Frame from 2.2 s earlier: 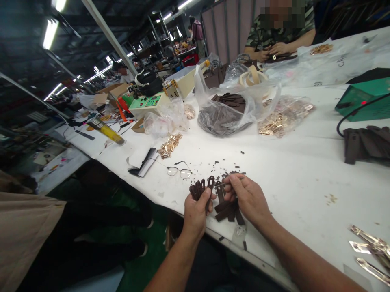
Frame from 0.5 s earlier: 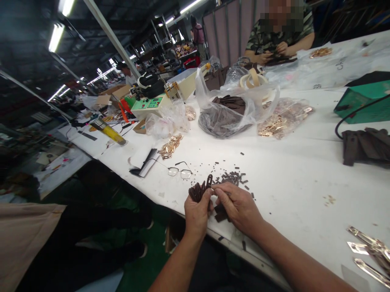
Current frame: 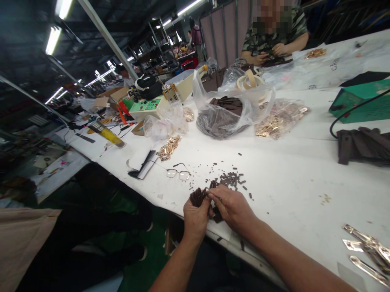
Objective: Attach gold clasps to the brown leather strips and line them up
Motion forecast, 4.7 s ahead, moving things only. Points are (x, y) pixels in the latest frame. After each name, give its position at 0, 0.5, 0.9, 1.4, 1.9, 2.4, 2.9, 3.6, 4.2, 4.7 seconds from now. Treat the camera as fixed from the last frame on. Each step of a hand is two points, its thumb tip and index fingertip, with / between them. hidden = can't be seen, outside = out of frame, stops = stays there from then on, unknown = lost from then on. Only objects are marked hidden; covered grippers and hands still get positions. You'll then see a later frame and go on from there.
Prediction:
bunch of brown leather strips: (197, 196) (196, 191) (195, 194) (195, 194) (201, 196) (204, 198) (212, 200) (206, 197) (200, 192) (199, 192)
left hand: (211, 194)/(210, 204) (209, 190)/(207, 192) (206, 192)/(207, 195) (206, 194)/(208, 197) (211, 196)/(212, 202) (214, 195)/(213, 199) (218, 201)/(216, 208) (218, 197)/(213, 205) (204, 190)/(210, 196) (207, 190)/(210, 199)
right hand: (213, 197)/(208, 201) (221, 195)/(213, 195) (217, 190)/(211, 189) (214, 197)/(207, 198) (219, 199)/(220, 204) (237, 184)/(238, 184) (242, 199)/(237, 195) (228, 190)/(222, 183) (225, 179)/(218, 178) (222, 181)/(217, 183)

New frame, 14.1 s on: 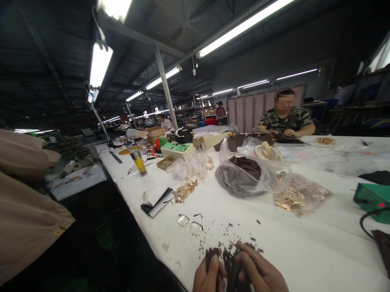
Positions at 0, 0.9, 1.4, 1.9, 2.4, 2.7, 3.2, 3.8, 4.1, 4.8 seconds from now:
bunch of brown leather strips: (211, 257) (214, 260) (217, 261) (215, 258) (214, 258) (214, 260) (216, 259) (219, 264) (219, 265) (217, 259)
thin metal pick tool: hidden (236, 259) (235, 258) (243, 251) (236, 257) (233, 260) (241, 255) (231, 260) (240, 253) (237, 255)
left hand: (218, 252)/(226, 265) (224, 256)/(233, 272) (229, 260)/(235, 275) (227, 259)/(233, 275) (227, 258)/(231, 274) (229, 262)/(231, 274) (230, 259)/(231, 257) (232, 262)/(234, 280) (232, 262)/(237, 264) (231, 259)/(233, 265)
right hand: (242, 256)/(236, 245) (243, 263)/(236, 261) (242, 260)/(234, 257) (249, 251)/(242, 250) (245, 259)/(236, 258) (239, 263)/(232, 263) (250, 255)/(241, 255) (238, 265)/(230, 259) (247, 253)/(240, 255) (245, 258)/(237, 258)

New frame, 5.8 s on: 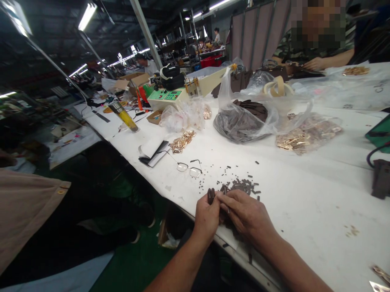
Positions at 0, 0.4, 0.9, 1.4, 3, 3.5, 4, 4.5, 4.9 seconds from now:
thin metal pick tool: (217, 194) (231, 192) (224, 198) (228, 192) hidden hidden hidden (237, 189) (236, 189)
right hand: (228, 206)/(217, 195) (240, 199)/(230, 194) (234, 203)/(222, 196) (238, 193)/(230, 193) unknown

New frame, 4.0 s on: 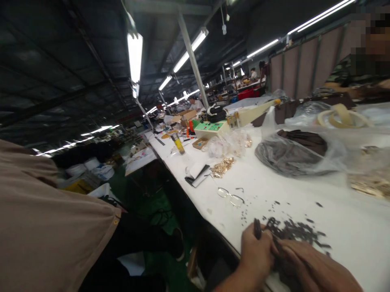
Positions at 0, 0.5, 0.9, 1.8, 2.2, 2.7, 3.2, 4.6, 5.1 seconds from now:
bunch of brown leather strips: (258, 230) (259, 225) (262, 227) (261, 222) (259, 225) (260, 226) (263, 227) (258, 224) (261, 226)
thin metal pick tool: hidden (291, 223) (291, 224) (295, 224) (284, 224) (277, 227) (294, 221) (270, 232) (275, 230)
left hand: (271, 229)/(268, 230) (277, 226)/(275, 232) (279, 229)/(272, 230) (268, 223)/(273, 226) (271, 225)/(273, 225) (273, 226)/(272, 223) (273, 227)/(277, 229) (272, 234)/(269, 220) (277, 230)/(274, 223)
right hand: (287, 255)/(274, 244) (304, 227)/(293, 224) (302, 226)/(291, 224) (311, 219)/(299, 221) (295, 226)/(285, 224) (288, 235)/(276, 225) (303, 225)/(293, 222) (279, 239)/(268, 230) (285, 236)/(274, 230)

